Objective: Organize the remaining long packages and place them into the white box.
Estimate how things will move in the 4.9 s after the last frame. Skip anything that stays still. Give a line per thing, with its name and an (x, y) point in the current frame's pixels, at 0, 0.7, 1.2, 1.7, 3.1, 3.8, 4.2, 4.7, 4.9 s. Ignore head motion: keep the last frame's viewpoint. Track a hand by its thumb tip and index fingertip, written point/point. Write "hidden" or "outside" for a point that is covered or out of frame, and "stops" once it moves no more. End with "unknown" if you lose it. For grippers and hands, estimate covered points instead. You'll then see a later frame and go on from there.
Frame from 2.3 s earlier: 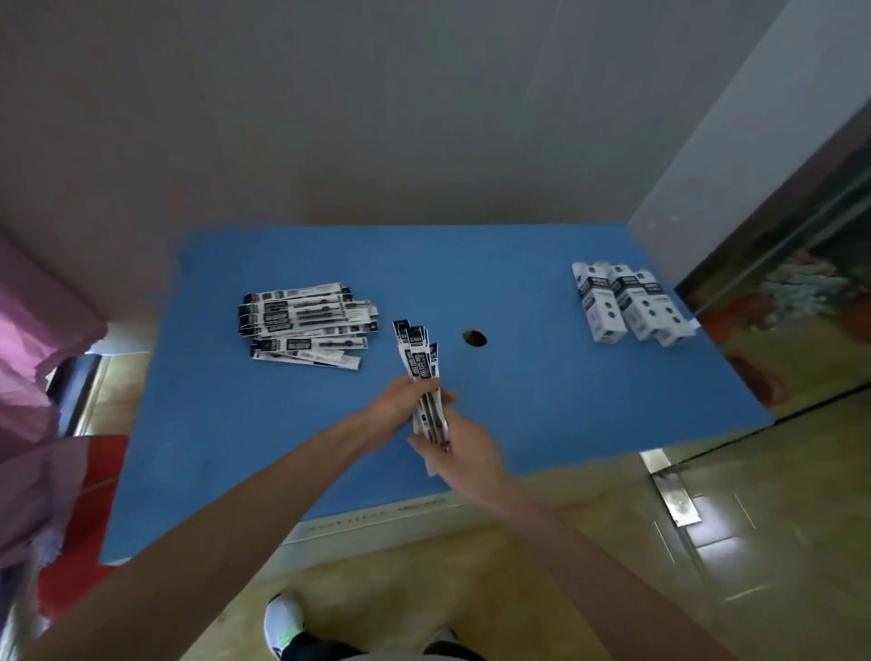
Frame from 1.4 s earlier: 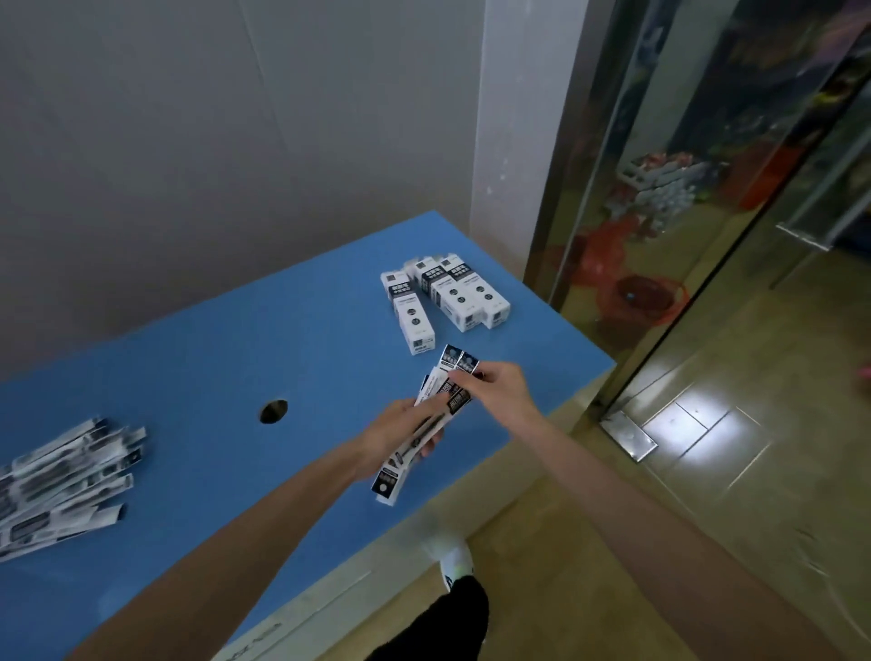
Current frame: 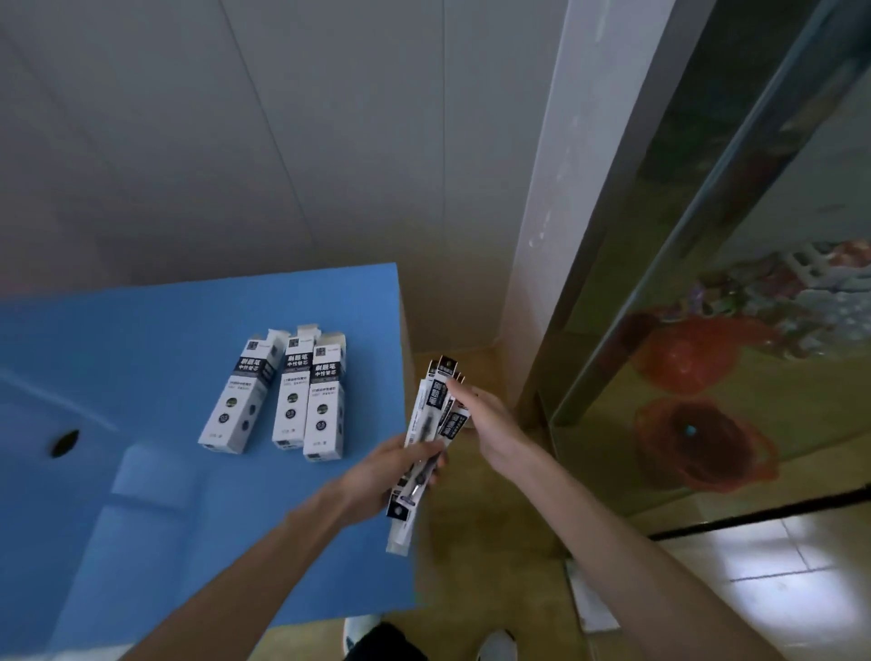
bundle of long pen refill packages: (425, 447) (396, 345) (333, 340) (297, 342) (278, 289) (267, 270) (266, 284) (216, 349) (213, 344)
white box with black band: (242, 394) (242, 394) (242, 394) (242, 394) (245, 357) (237, 354) (239, 358) (236, 349) (234, 352)
left hand: (447, 446)/(443, 461) (408, 339)/(411, 356) (347, 336)/(346, 348) (303, 342)/(310, 358) (263, 370)/(239, 361) (258, 367)/(232, 351) (261, 368)/(237, 349) (266, 369)/(244, 360) (263, 367)/(239, 356)
right hand: (441, 379)/(433, 397) (403, 290)/(398, 311) (319, 285)/(315, 307) (304, 310)/(320, 330) (288, 262)/(288, 274) (269, 233)/(281, 254) (255, 260)/(264, 277) (258, 312)/(262, 326) (258, 304)/(253, 314)

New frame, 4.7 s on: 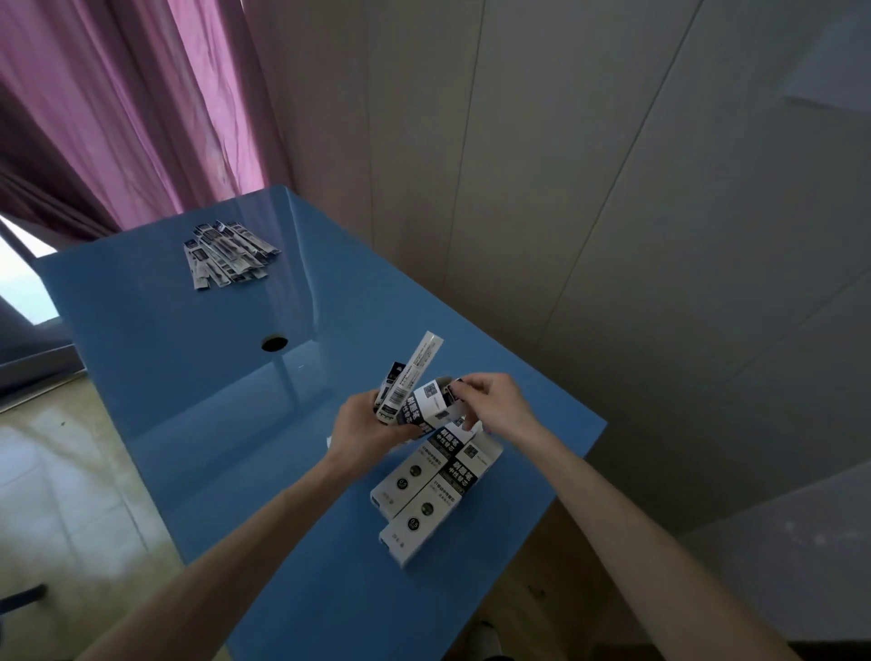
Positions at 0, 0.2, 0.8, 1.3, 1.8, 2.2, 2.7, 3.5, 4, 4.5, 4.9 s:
bundle of long pen refill packages: (403, 386) (404, 381) (403, 397) (361, 451) (392, 462) (396, 471) (403, 467) (433, 439) (465, 428) (502, 415) (545, 428)
white box with black band: (414, 412) (410, 417) (388, 436) (398, 417) stops
white box with black band: (440, 497) (440, 497) (440, 497) (440, 497) (440, 497) (440, 497) (440, 497) (440, 497) (440, 497) (440, 497) (461, 487)
left hand: (420, 435)/(412, 412) (420, 431)/(411, 410) (410, 433)/(395, 430) (375, 395)/(388, 427) (394, 413)/(416, 424) (427, 437)/(435, 439) (438, 454)/(434, 472) (416, 450)/(421, 462) (448, 455)/(447, 455) (486, 447)/(472, 435) (477, 491)/(471, 440)
right hand: (456, 382)/(449, 395) (462, 376)/(452, 379) (422, 374)/(433, 368) (468, 367)/(470, 364) (435, 477)/(411, 472) (429, 416)/(427, 416) (443, 404)/(434, 404) (460, 404)/(461, 393) (475, 416)/(473, 412) (510, 401)/(510, 402) (562, 420)/(562, 419)

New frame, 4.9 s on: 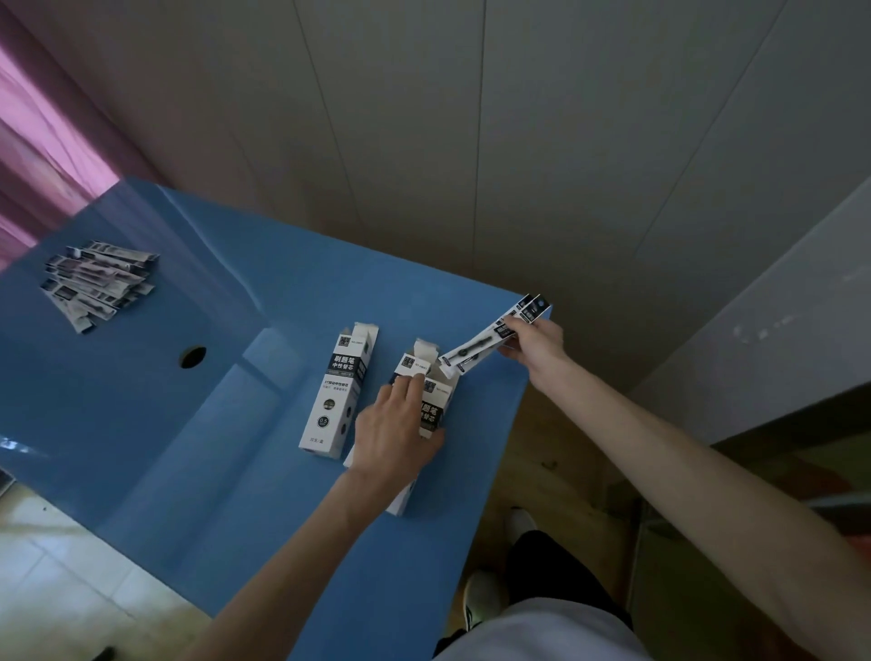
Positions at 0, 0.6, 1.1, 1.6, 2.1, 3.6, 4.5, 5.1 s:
bundle of long pen refill packages: (493, 335) (490, 342) (477, 323) (461, 320) (459, 317) hidden hidden hidden
white box with black band: (425, 425) (433, 418) (425, 416) (415, 415) (417, 418) (407, 407) (432, 405) (425, 422)
left hand: (443, 422)/(421, 377) (441, 436)/(423, 399) (437, 437)/(417, 400) (429, 432)/(406, 396) (432, 439)/(413, 396) (430, 417)/(402, 383) (436, 418)/(412, 383) (392, 449)/(346, 406)
right hand: (505, 321)/(505, 320) (503, 325)/(500, 324) (486, 300)/(479, 301) (469, 303)/(460, 308) (469, 294)/(460, 295) (423, 369)/(418, 370) (469, 411)/(470, 362) (427, 465)/(424, 402)

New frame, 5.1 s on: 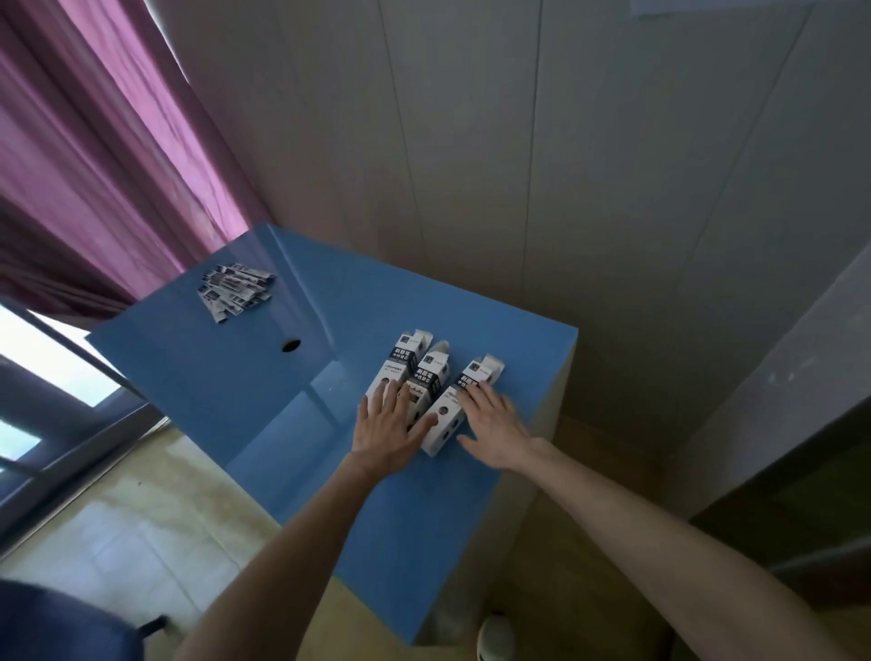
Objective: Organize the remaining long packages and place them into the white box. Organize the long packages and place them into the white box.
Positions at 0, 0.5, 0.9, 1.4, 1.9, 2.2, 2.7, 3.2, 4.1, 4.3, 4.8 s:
left hand: (431, 413)/(401, 381) (344, 425)/(326, 393) (163, 392)/(148, 360) (136, 375)/(130, 346) (167, 317)/(175, 285) (197, 313)/(213, 282) (199, 307)/(212, 297) (197, 308)/(213, 294) (195, 305)/(215, 296) (196, 305)/(211, 298) (196, 306)/(204, 300)
right hand: (457, 432)/(460, 385) (377, 419)/(386, 375) (228, 398)/(235, 357) (208, 361)/(218, 324) (220, 311)/(229, 283) (236, 321)/(233, 304) (215, 313)/(230, 298) (201, 319)/(217, 304) (206, 315)/(232, 302) (205, 314)/(227, 306) (201, 318)/(218, 315)

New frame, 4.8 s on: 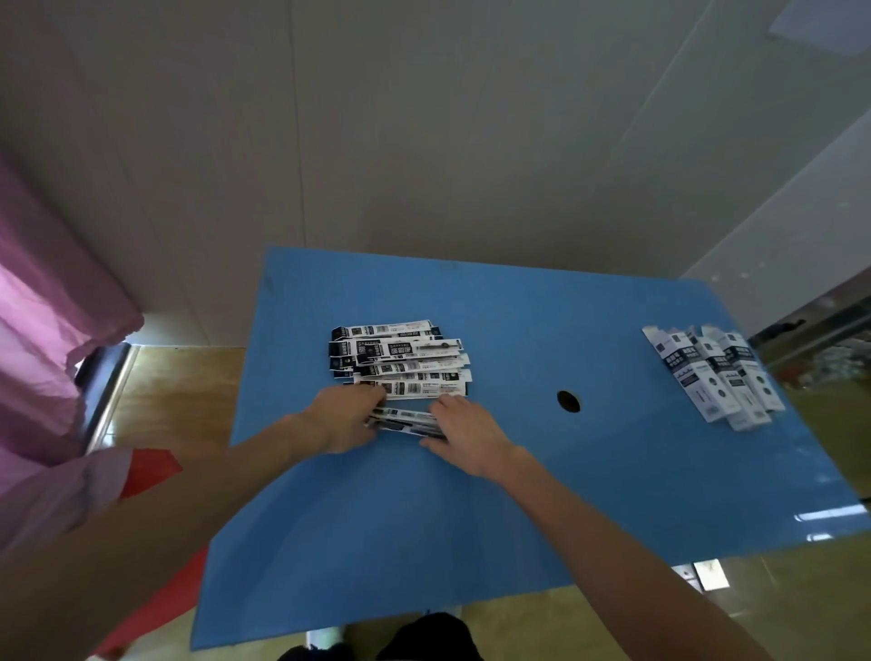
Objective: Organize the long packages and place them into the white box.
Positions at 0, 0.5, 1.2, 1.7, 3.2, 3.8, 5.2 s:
bundle of long pen refill packages: (406, 421) (477, 400) (657, 459) (791, 535) (783, 379) (741, 338) (788, 295)
white box with black band: (690, 373) (690, 373) (690, 373) (690, 373) (690, 373) (690, 373) (755, 370)
left hand: (372, 425)/(372, 410) (447, 388)/(421, 374) (682, 453)/(675, 475) (819, 528)/(811, 551) (786, 383)/(791, 405) (716, 353)/(722, 370) (769, 397)/(793, 400)
right hand: (421, 436)/(436, 417) (468, 430)/(467, 446) (727, 457)/(701, 481) (828, 512)/(825, 533) (776, 353)/(761, 366) (736, 322)/(733, 324) (804, 265)/(813, 283)

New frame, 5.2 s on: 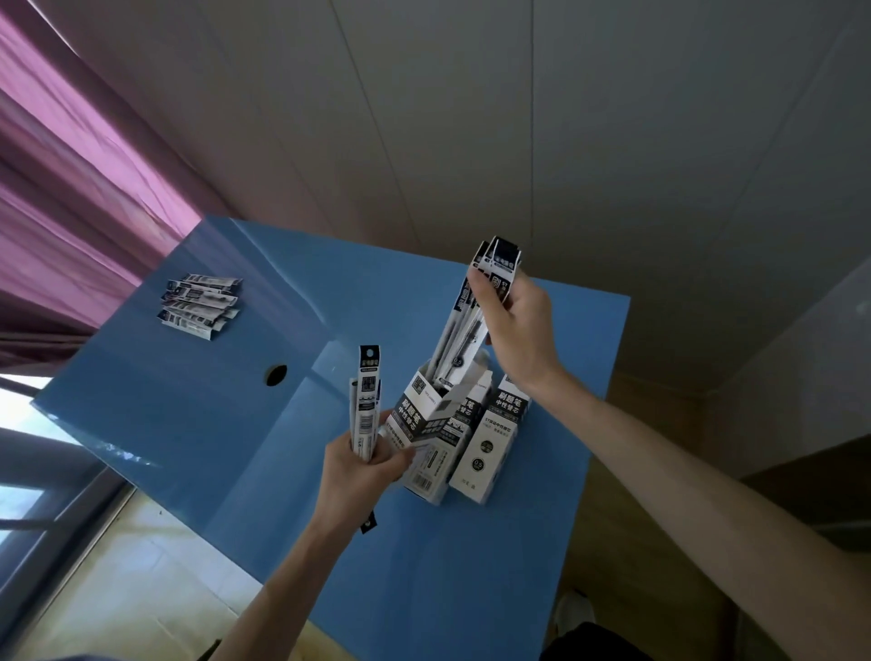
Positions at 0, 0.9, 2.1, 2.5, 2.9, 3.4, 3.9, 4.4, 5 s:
bundle of long pen refill packages: (467, 320) (355, 418) (409, 430) (413, 428) (423, 426) (409, 437) (417, 445) (431, 443) (461, 418)
white box with black band: (412, 416) (395, 416) (382, 388) stops
left hand: (401, 457)/(377, 465) (399, 441)/(383, 437) (406, 410)/(435, 405) (411, 405)/(435, 399) (426, 407)/(441, 393) (395, 405)/(426, 407) (406, 402)/(436, 412) (439, 424)/(457, 426) (457, 399)/(483, 410)
right hand: (473, 273)/(489, 307) (411, 372)/(407, 367) (437, 432)/(434, 424) (451, 467)/(444, 463) (443, 460)/(445, 439) (491, 415)/(483, 410) (465, 398)/(459, 414) (438, 381)/(439, 356) (468, 374)/(471, 388)

